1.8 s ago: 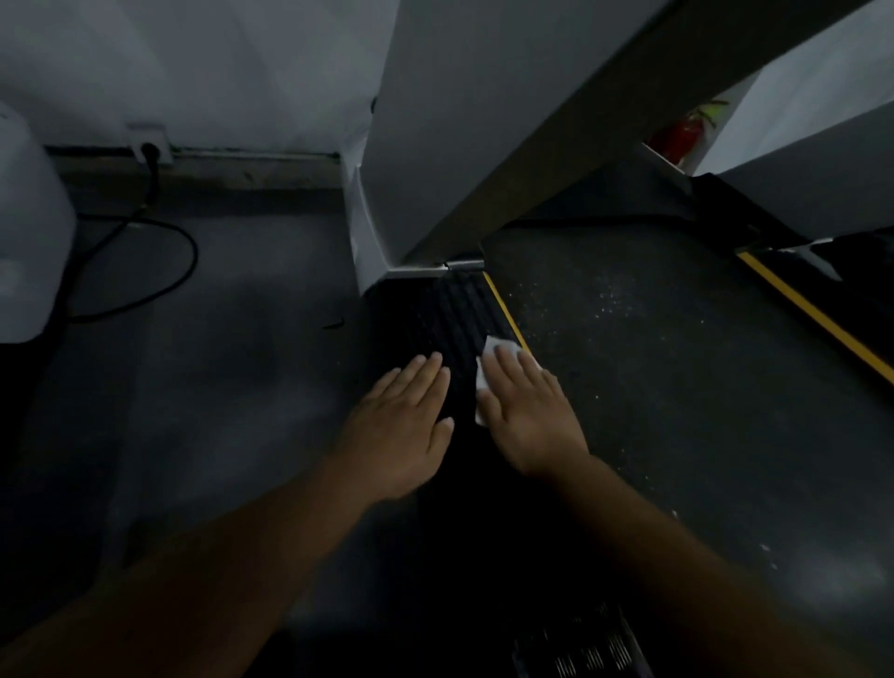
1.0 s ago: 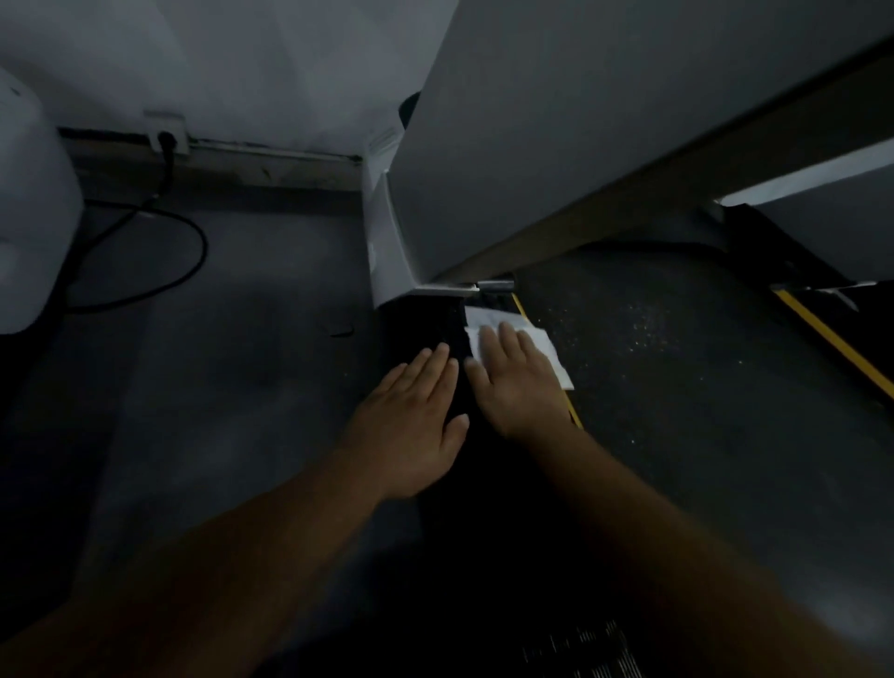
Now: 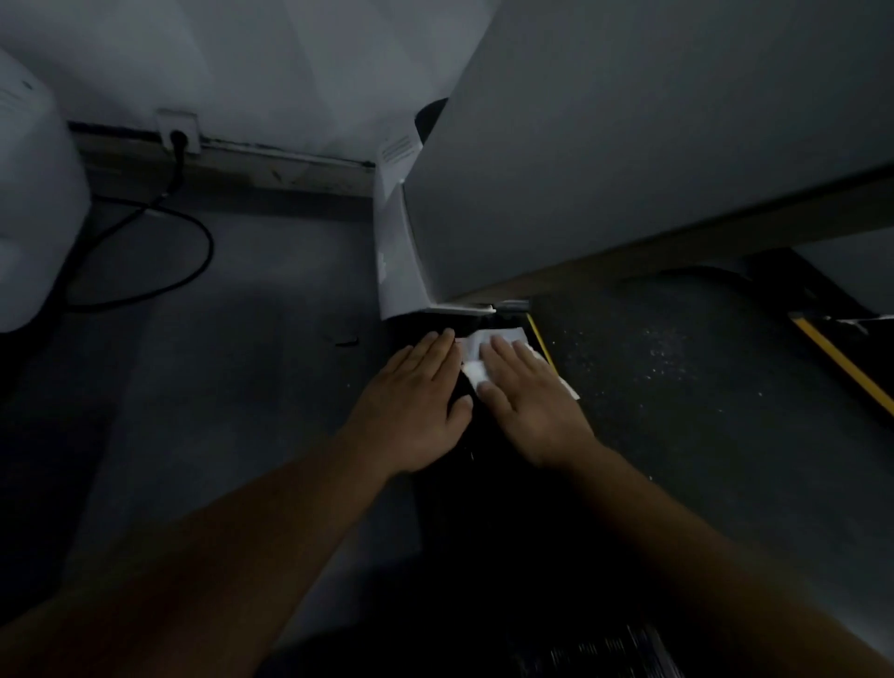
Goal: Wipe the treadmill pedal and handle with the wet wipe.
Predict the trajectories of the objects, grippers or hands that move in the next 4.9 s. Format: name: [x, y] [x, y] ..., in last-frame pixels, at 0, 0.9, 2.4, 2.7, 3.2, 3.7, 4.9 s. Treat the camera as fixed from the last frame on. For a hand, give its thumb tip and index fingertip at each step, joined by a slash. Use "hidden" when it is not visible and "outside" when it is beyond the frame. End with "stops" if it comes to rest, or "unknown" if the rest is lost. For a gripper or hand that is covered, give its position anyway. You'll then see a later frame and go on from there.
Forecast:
white wet wipe: [503, 359] [476, 403] [560, 441] [600, 547] outside outside hidden
left hand: [469, 391]/[458, 332] [459, 493]/[449, 359] [435, 464]/[476, 391] [508, 515]/[526, 447] [579, 616]/[596, 531] outside unknown
right hand: [482, 377]/[487, 340] [455, 441]/[448, 390] [534, 445]/[548, 413] [569, 569]/[584, 492] outside outside unknown

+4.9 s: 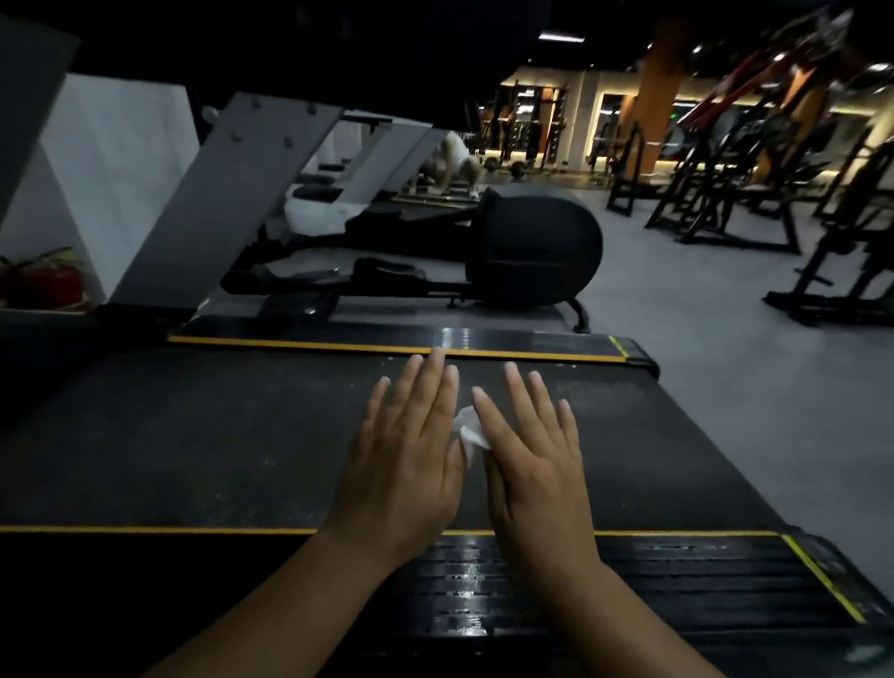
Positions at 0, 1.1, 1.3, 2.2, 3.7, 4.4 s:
white wet wipe: [469, 431] [551, 225] [607, 204] outside hidden outside
left hand: [458, 437]/[447, 370] [544, 269]/[533, 178] [591, 246]/[584, 170] outside unknown
right hand: [493, 443]/[478, 387] [572, 249]/[574, 158] [632, 220]/[638, 147] outside unknown

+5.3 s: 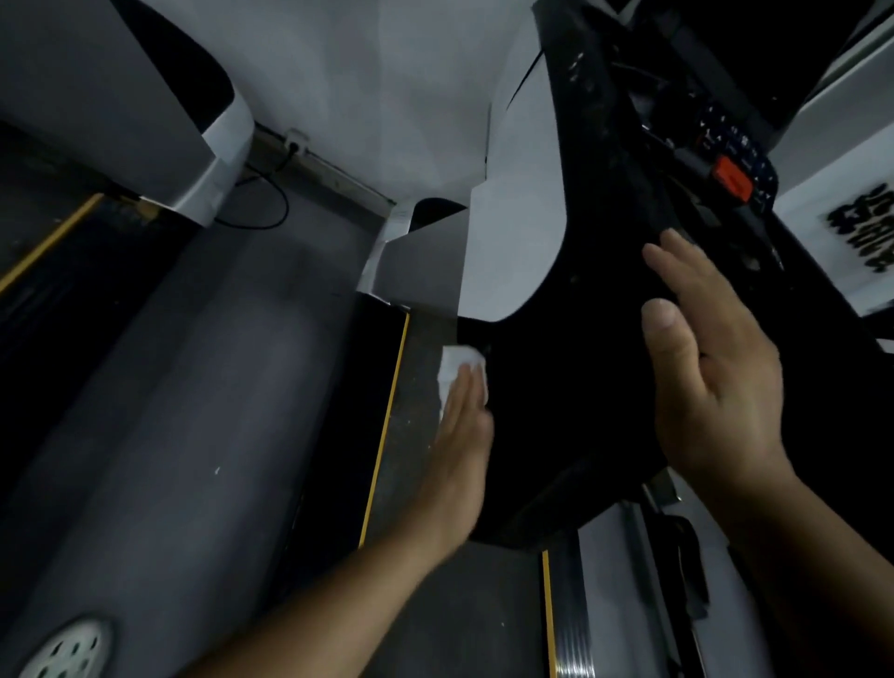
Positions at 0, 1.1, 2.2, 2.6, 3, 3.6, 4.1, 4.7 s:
white wet wipe: [461, 377] [615, 229] [608, 74] [586, 21] [606, 20] [584, 47] [609, 87] [642, 236]
left hand: [492, 404]/[475, 357] [637, 304]/[623, 233] [598, 97]/[624, 111] [583, 50]/[598, 35] [633, 32]/[635, 75] [596, 21]/[612, 34] [619, 56]/[640, 86] [613, 177]/[662, 161]
right hand: [662, 299]/[652, 245] [701, 272]/[692, 218] [620, 59]/[671, 50] [612, 33]/[647, 31] [620, 31]/[674, 33] [578, 36]/[606, 35] [607, 84]/[657, 64] [644, 238]/[695, 262]

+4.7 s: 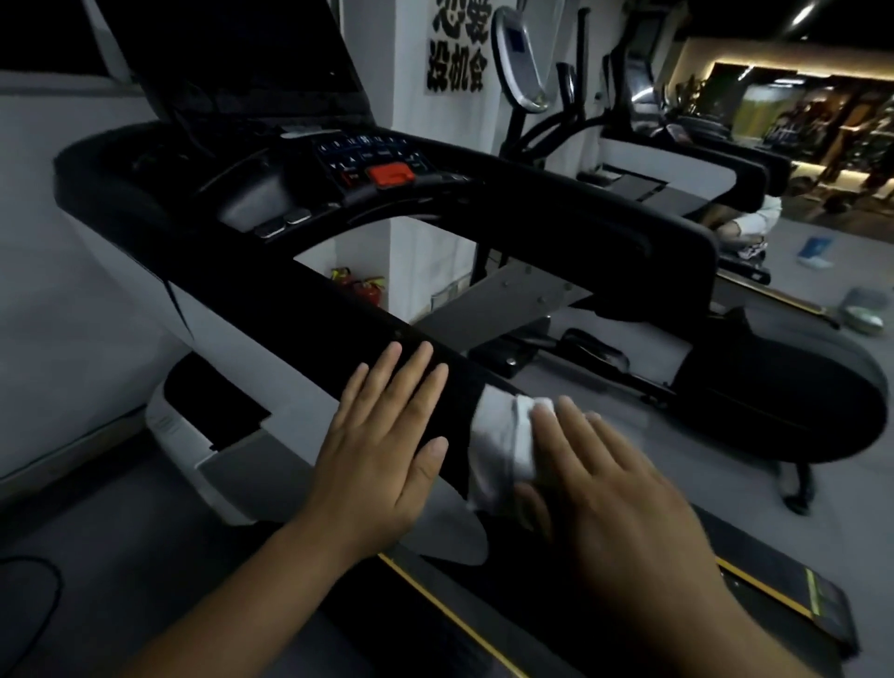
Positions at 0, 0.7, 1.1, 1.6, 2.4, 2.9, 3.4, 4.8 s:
white wet wipe: [511, 447] [693, 590] [688, 524] [652, 484] [716, 331] [577, 404] [631, 520] [502, 384]
left hand: [439, 427]/[440, 361] [627, 578]/[589, 481] [542, 462]/[507, 396] [603, 459]/[546, 389] [715, 369]/[637, 314] [633, 458]/[565, 424] [621, 456]/[557, 426] [533, 377]/[470, 346]
right hand: [532, 473]/[549, 412] [714, 601]/[692, 503] [670, 466]/[656, 505] [626, 445]/[587, 429] [720, 310]/[702, 327] [600, 412]/[564, 407] [674, 552]/[627, 529] [531, 397]/[477, 392]

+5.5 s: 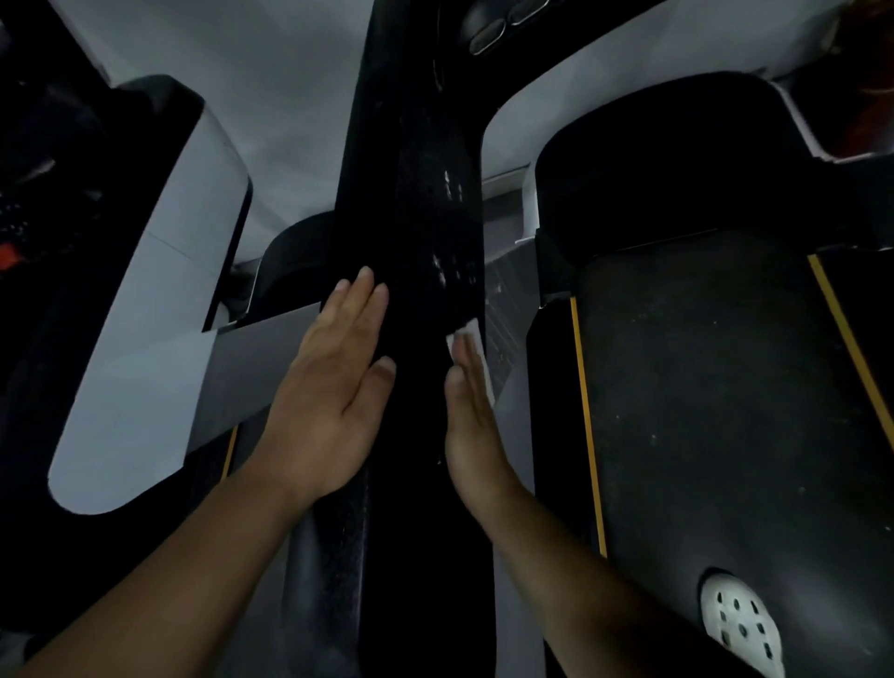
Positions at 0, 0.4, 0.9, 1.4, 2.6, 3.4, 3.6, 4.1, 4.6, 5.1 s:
white wet wipe: [469, 356] [456, 430] [447, 376] [454, 286] [453, 528] [455, 347] [439, 320] [454, 184] [439, 158] [441, 98]
left hand: [383, 360]/[377, 284] [383, 354]/[377, 280] [385, 326]/[380, 255] [398, 249]/[390, 186] [391, 292]/[373, 224] [399, 286]/[386, 220] [398, 252]/[393, 186] [402, 166]/[395, 111] [399, 118]/[394, 76] [399, 108]/[395, 66]
right hand: [451, 370]/[460, 332] [430, 481]/[444, 415] [444, 397]/[428, 356] [432, 289]/[448, 262] [412, 629]/[431, 523] [445, 363]/[450, 327] [429, 364]/[426, 311] [447, 188]/[453, 172] [430, 186]/[421, 156] [432, 100]/[436, 90]

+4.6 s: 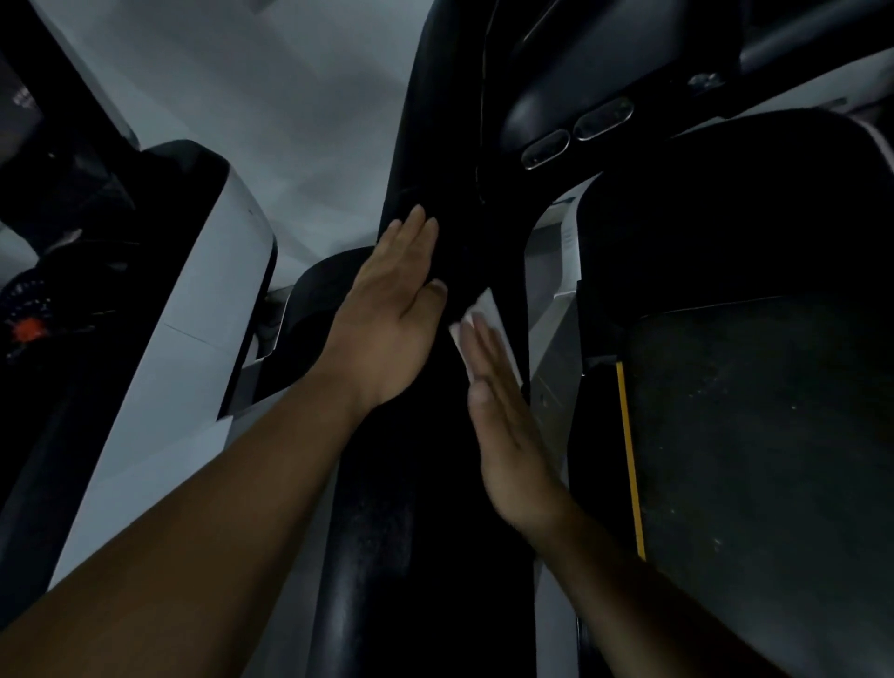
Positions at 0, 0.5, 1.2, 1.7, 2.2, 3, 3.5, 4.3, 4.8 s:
white wet wipe: [485, 335] [486, 226] [483, 406] outside outside hidden hidden hidden hidden
left hand: [435, 282]/[429, 217] [435, 266]/[431, 202] [403, 394]/[385, 324] outside/[342, 620] outside unknown
right hand: [473, 379]/[461, 326] [475, 237]/[479, 210] [464, 442]/[464, 385] outside outside unknown

